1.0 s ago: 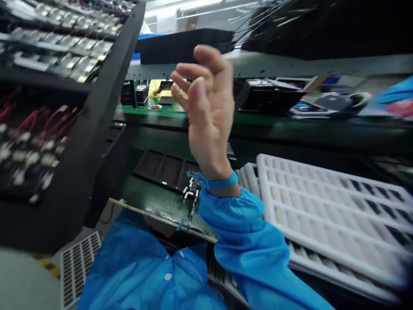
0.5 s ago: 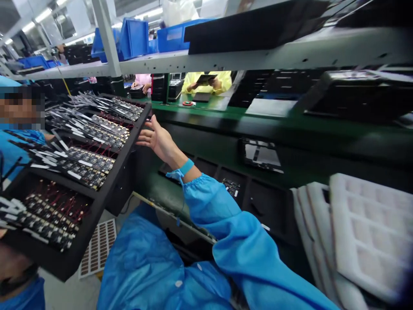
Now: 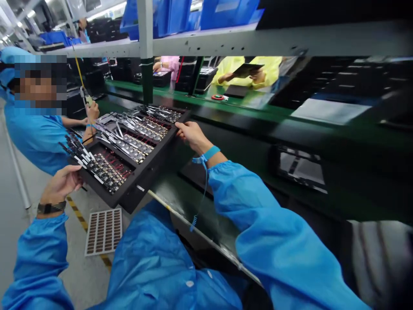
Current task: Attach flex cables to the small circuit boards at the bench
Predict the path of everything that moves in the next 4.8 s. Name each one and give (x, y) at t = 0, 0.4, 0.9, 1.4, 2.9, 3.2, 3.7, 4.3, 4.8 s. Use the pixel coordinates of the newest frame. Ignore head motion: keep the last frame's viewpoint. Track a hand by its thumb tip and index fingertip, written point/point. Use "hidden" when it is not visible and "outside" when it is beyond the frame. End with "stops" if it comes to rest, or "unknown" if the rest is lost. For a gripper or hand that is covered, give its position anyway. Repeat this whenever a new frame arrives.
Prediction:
black foam tray full of circuit boards: (129, 148) (134, 149) (210, 124) stops
bunch of small circuit boards with cables: hidden (89, 170) (98, 172) (211, 241) (203, 206) (203, 201) (210, 201) (204, 199) (221, 202)
small circuit board with labeled cable: hidden hidden hidden hidden hidden hidden hidden (229, 211) (247, 183)
short black flex cable: hidden hidden hidden hidden (304, 230) (310, 230) (306, 227) (305, 223) (310, 214)
left hand: (83, 168)/(80, 170) (87, 173)/(87, 173) (102, 177)/(97, 173) (204, 237)/(200, 239) (213, 221)/(218, 218) (215, 215)/(221, 215) (214, 211)/(215, 210) (218, 213)/(219, 215) (241, 186)/(238, 188)
right hand: (174, 123)/(178, 125) (182, 124)/(183, 121) unknown

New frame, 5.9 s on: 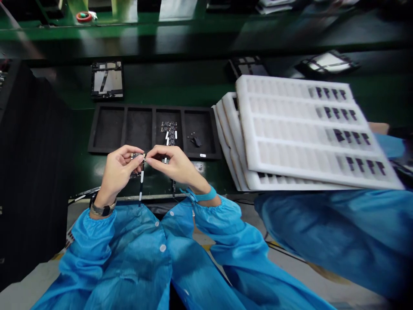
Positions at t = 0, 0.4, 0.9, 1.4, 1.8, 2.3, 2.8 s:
small circuit board with labeled cable: (137, 158) (138, 158) (141, 159) (151, 153) (84, 9) (80, 85) (72, 81)
short black flex cable: (146, 157) (147, 156) (148, 160) (154, 154) (101, 27) (92, 89) hidden
left hand: (148, 156)/(144, 153) (149, 155)/(143, 153) (154, 159)/(146, 156) (161, 154)/(153, 151) (93, 18)/(93, 15) (80, 92)/(83, 93) (115, 112)/(115, 114)
right hand: (144, 160)/(146, 164) (145, 159)/(146, 163) (144, 163)/(147, 164) (151, 156)/(150, 157) (191, 139)/(184, 145) (205, 150)/(199, 156) (198, 140)/(197, 140)

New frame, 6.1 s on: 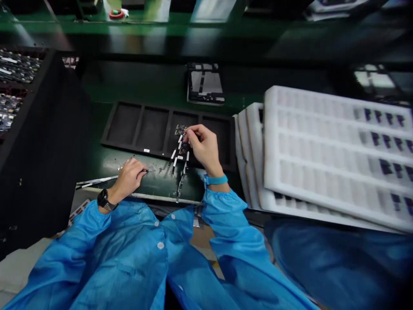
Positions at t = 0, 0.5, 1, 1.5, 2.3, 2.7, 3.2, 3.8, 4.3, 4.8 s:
small circuit board with labeled cable: (145, 171) (148, 161) (146, 148) (150, 150) (154, 151) (153, 151) (162, 139) (164, 80) (156, 67) (156, 67)
short black flex cable: (186, 132) (179, 139) (152, 153) (154, 153) (156, 156) (155, 157) (158, 150) (166, 89) hidden hidden
left hand: (144, 171)/(147, 173) (152, 165)/(148, 161) (147, 152)/(141, 149) (152, 153)/(146, 148) (157, 157)/(148, 152) (156, 158)/(146, 154) (157, 144)/(149, 140) (161, 86)/(161, 86) (148, 139)/(147, 138) (145, 171)/(148, 167)
right hand: (187, 130)/(185, 133) (177, 137)/(177, 142) (153, 152)/(152, 157) (152, 155)/(153, 159) (153, 158)/(154, 163) (153, 159)/(154, 163) (160, 153)/(157, 152) (211, 139)/(210, 137) (210, 145)/(210, 145) (213, 142)/(215, 141)

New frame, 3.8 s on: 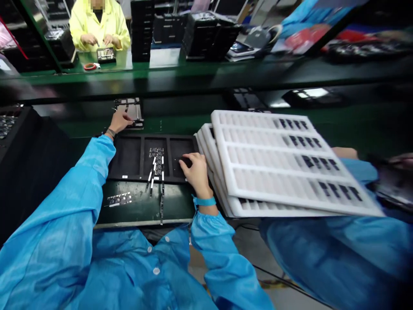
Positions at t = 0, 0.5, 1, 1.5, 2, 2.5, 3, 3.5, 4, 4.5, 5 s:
small circuit board with labeled cable: (131, 119) (112, 121) stops
small circuit board with labeled cable: (128, 197) (128, 197) (126, 196) (128, 196) (128, 194) (125, 192) (124, 192) (124, 193) (128, 197) (134, 202) (117, 206)
short black flex cable: hidden (181, 164) (183, 163) (182, 161) (181, 157) (182, 155) (183, 155) (180, 155) (180, 160) (180, 163) (182, 160)
left hand: (132, 121)/(133, 121) (124, 168)/(124, 168) (129, 198)/(130, 194) (129, 198)/(136, 191) (128, 192)/(134, 188) (126, 191)/(124, 182) (126, 191)/(123, 192) (125, 192)/(124, 191) (129, 199)/(131, 197) (136, 206)/(137, 202) (128, 202)/(130, 204)

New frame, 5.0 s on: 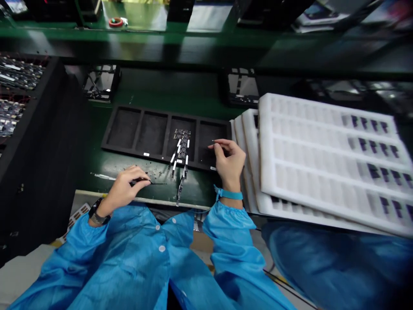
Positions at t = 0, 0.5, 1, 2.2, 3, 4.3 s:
small circuit board with labeled cable: (139, 180) (151, 178) (147, 182) (141, 178) (142, 179) (175, 86)
short black flex cable: (212, 145) (156, 179) (153, 183) (145, 181) (144, 184) hidden
left hand: (149, 178)/(150, 180) (149, 179)/(154, 182) (147, 179)/(148, 184) (140, 179)/(134, 174) (143, 182)/(137, 178) (204, 50)/(205, 48)
right hand: (214, 144)/(213, 143) (161, 183)/(157, 184) (158, 196)/(152, 197) (143, 183)/(143, 185) (140, 187)/(145, 188) (212, 157)/(208, 160)

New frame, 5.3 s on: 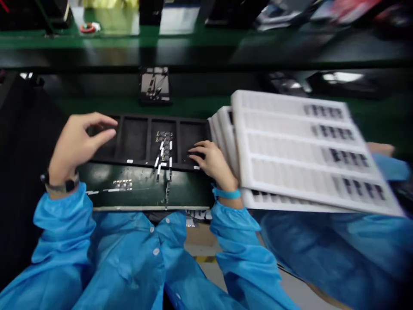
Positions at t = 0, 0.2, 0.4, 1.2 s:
short black flex cable: (190, 156) (190, 156) (192, 149) (168, 148)
left hand: (118, 136)/(120, 129) (121, 182)/(125, 175) (128, 188)/(130, 182) (129, 192)/(131, 187)
right hand: (189, 156)/(186, 153) (189, 157)/(191, 157) (190, 149)/(195, 148) (167, 149)/(171, 147)

